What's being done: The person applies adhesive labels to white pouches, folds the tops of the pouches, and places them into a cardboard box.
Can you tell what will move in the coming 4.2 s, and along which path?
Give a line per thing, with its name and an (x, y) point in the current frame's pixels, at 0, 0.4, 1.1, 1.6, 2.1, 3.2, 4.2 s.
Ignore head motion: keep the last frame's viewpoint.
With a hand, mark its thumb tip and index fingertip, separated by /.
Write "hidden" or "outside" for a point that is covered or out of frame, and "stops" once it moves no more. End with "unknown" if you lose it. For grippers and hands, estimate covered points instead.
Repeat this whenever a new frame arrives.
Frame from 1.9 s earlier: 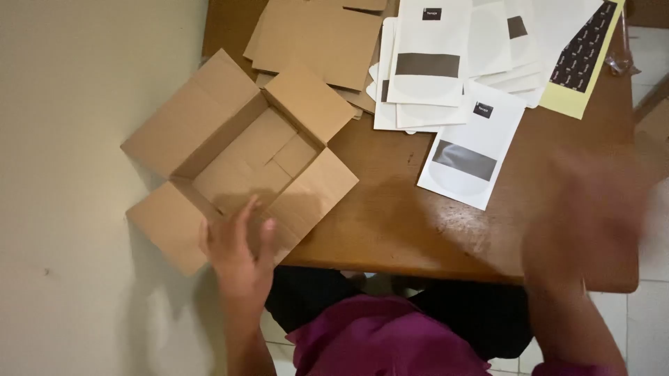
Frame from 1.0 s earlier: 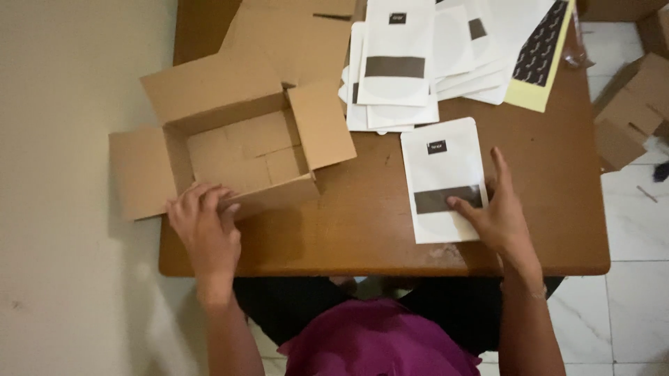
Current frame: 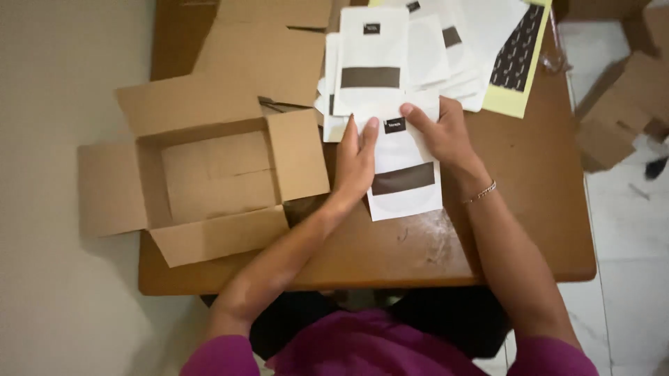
white pouch with black label: (400, 159) (384, 174) (384, 156) (384, 156) (383, 181) (376, 182) (374, 181)
left hand: (373, 116)/(363, 104) (382, 128)/(376, 143) (370, 114)/(379, 100) (371, 115)/(376, 109) (380, 127)/(384, 113) (378, 123)/(365, 148) (379, 127)/(368, 152)
right hand: (398, 105)/(412, 113) (402, 143)/(396, 136) (393, 119)/(382, 108) (390, 118)/(382, 110) (400, 132)/(401, 134) (382, 143)/(384, 147) (379, 150)/(374, 148)

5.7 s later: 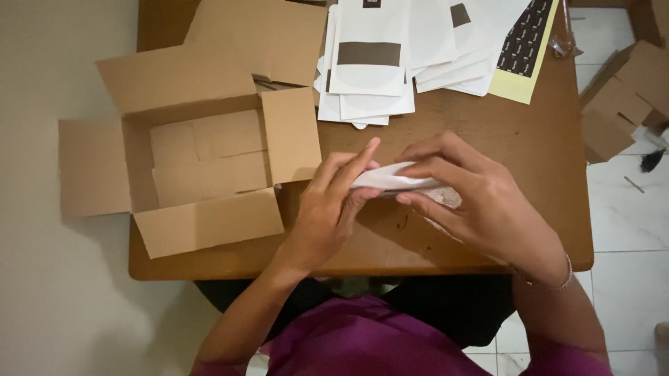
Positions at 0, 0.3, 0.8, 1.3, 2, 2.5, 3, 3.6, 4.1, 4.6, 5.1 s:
white pouch with black label: (395, 180) (394, 190) (391, 187) (367, 146) (391, 148) (379, 168) (384, 176) (386, 182) (386, 182) (385, 181) (388, 177)
left hand: (371, 188)/(374, 144) (376, 192)/(367, 146) (362, 183)/(354, 138) (331, 102)/(320, 64) (357, 107)/(358, 119) (380, 112)/(375, 92) (385, 127)/(379, 111) (380, 136)/(385, 105) (383, 135)/(387, 108) (383, 134)/(386, 105) (380, 131)/(378, 91)
right hand: (401, 202)/(396, 172) (393, 205)/(395, 187) (387, 185)/(401, 146) (432, 88)/(415, 68) (430, 94)/(429, 115) (406, 119)/(409, 128) (398, 128)/(401, 139) (390, 134)/(401, 143) (391, 132)/(400, 142) (389, 132)/(400, 143) (395, 128)/(404, 143)

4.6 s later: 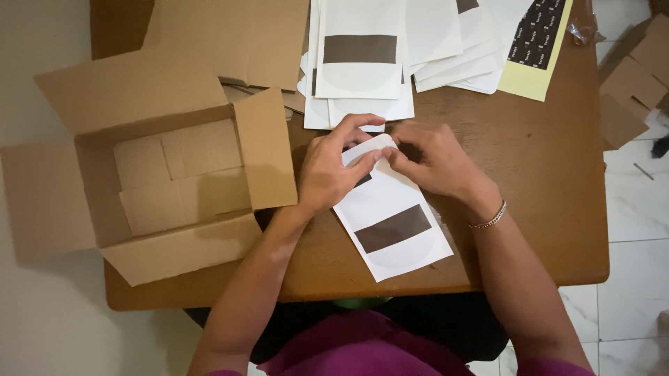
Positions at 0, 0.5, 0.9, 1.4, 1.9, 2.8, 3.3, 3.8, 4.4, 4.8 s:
white pouch with black label: (382, 206) (384, 202) (382, 200) (388, 182) (368, 185) stops
left hand: (378, 154)/(380, 120) (375, 152)/(371, 105) (375, 151)/(363, 102) (363, 133)/(340, 88) (351, 123)/(340, 82) (354, 119)/(366, 96) (353, 117)/(364, 96) (349, 116)/(357, 93) (350, 114)/(359, 89) (356, 119)/(372, 106)
right hand: (385, 148)/(397, 158) (391, 144)/(402, 160) (387, 144)/(399, 154) (414, 131)/(419, 145) (403, 142)/(401, 125) (382, 143)/(374, 110) (382, 141)/(373, 107) (385, 135)/(378, 109) (392, 125)/(385, 109) (390, 127)/(382, 111)

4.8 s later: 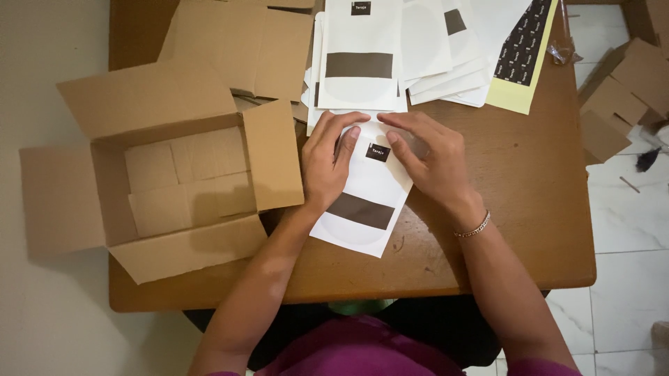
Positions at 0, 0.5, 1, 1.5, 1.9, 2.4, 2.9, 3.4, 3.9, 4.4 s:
left hand: (355, 126)/(370, 114) (355, 125)/(370, 112) (364, 133)/(379, 130) (375, 140)/(370, 120) (374, 145)/(356, 158) (373, 142)/(357, 159) (353, 122)/(341, 152) (338, 116)/(335, 147) (363, 124)/(357, 135) (374, 138)/(366, 151)
right hand: (387, 132)/(379, 118) (382, 140)/(376, 122) (384, 141)/(382, 130) (390, 146)/(386, 144) (385, 156)/(380, 145) (376, 158)/(369, 149) (384, 143)/(400, 156) (401, 153)/(397, 148) (402, 142)/(413, 85) (385, 154)/(388, 103)

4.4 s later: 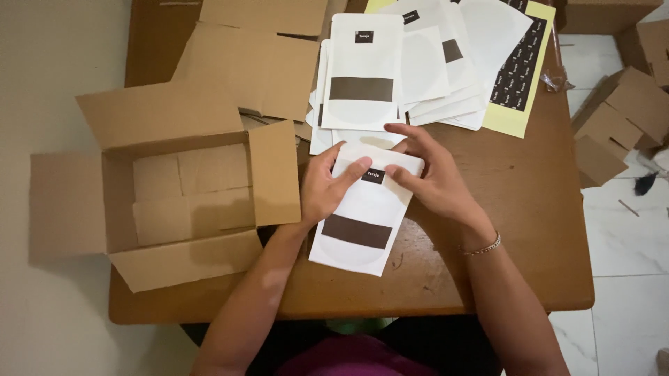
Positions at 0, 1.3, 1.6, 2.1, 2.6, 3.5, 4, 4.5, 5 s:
white pouch with black label: (363, 210) (369, 200) (373, 195) (378, 217) (382, 206) (380, 196) (370, 204) (371, 197) (360, 218)
left hand: (375, 158)/(366, 170) (345, 144)/(341, 170) (345, 144)/(341, 168) (374, 167)/(365, 179) (360, 153)/(358, 171) (340, 144)/(340, 176) (346, 153)/(341, 183) (336, 139)/(339, 158) (365, 159)/(376, 156)
right hand: (385, 173)/(389, 125) (397, 160)/(405, 122) (404, 150)/(406, 125) (380, 170)/(377, 147) (394, 163)/(396, 130) (409, 148)/(412, 175) (395, 165)/(401, 189) (412, 156)/(411, 185) (379, 184)/(371, 141)

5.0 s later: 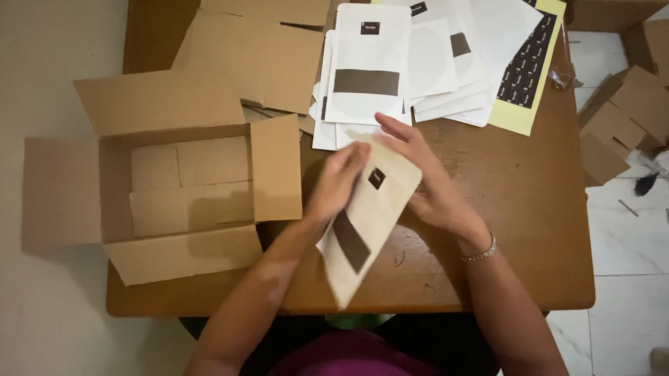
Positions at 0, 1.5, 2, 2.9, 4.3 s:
white pouch with black label: (363, 214) (180, 194) (194, 186) (187, 183) (187, 183)
white pouch with black label: (368, 65) (368, 65) (368, 65) (368, 65) (394, 89)
left hand: (369, 154)/(379, 151) (193, 214)/(189, 189) (220, 208)/(189, 159) (327, 228)/(323, 222) (365, 136)/(346, 125)
right hand: (383, 180)/(377, 136) (408, 143)/(400, 137) (409, 136)/(395, 141) (416, 134)/(403, 134) (462, 117)/(488, 81)

